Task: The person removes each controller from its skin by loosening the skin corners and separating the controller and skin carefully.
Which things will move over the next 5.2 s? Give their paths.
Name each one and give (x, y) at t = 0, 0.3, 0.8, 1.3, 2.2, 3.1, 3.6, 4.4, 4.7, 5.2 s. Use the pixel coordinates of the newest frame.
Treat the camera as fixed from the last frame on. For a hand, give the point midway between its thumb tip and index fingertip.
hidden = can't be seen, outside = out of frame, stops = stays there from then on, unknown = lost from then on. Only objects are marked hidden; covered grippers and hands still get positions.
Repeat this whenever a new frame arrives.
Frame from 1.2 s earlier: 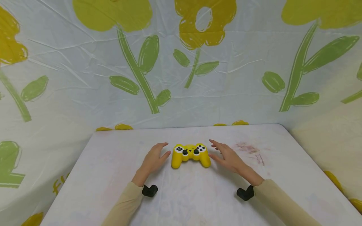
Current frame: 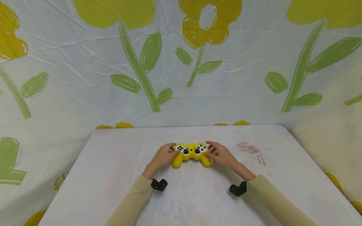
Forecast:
yellow silicone controller skin: (192, 154) (191, 154) (192, 154) (192, 154) (192, 148) (191, 146) (191, 145) (192, 149) stops

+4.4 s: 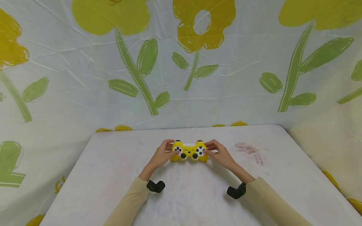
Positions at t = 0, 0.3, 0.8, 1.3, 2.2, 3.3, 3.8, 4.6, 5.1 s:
right hand: (210, 148) (210, 150) (211, 150) (210, 148) (207, 144) (200, 145) (199, 148) (199, 150) (199, 152)

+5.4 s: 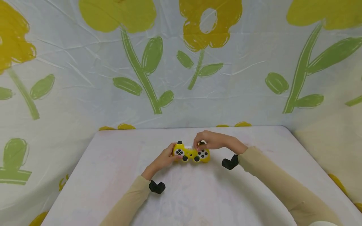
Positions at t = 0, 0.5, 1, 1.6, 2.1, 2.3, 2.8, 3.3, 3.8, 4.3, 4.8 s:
right hand: (202, 151) (201, 151) (202, 151) (204, 150) (206, 150) (209, 151) (210, 150) (210, 150) (211, 150) stops

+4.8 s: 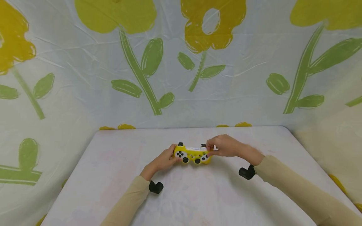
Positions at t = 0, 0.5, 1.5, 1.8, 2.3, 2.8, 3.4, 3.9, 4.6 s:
right hand: (215, 154) (214, 156) (218, 162) (218, 165) (216, 168) (216, 164) (215, 162) (216, 159) (213, 151)

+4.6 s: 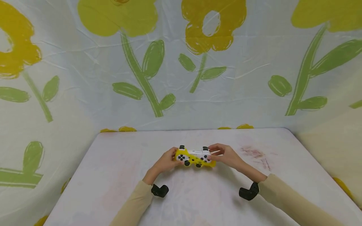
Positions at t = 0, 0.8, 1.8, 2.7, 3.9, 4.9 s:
left hand: (188, 157) (188, 156) (184, 150) (192, 149) (196, 153) (195, 155)

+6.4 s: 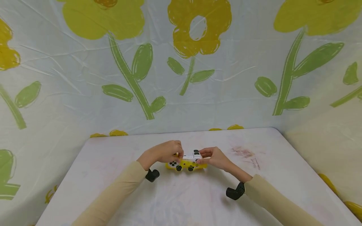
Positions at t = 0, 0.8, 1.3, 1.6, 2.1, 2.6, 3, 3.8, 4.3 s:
left hand: (186, 163) (187, 163) (187, 164) (187, 164) (182, 167) (181, 167) (179, 165) (177, 163) (176, 162)

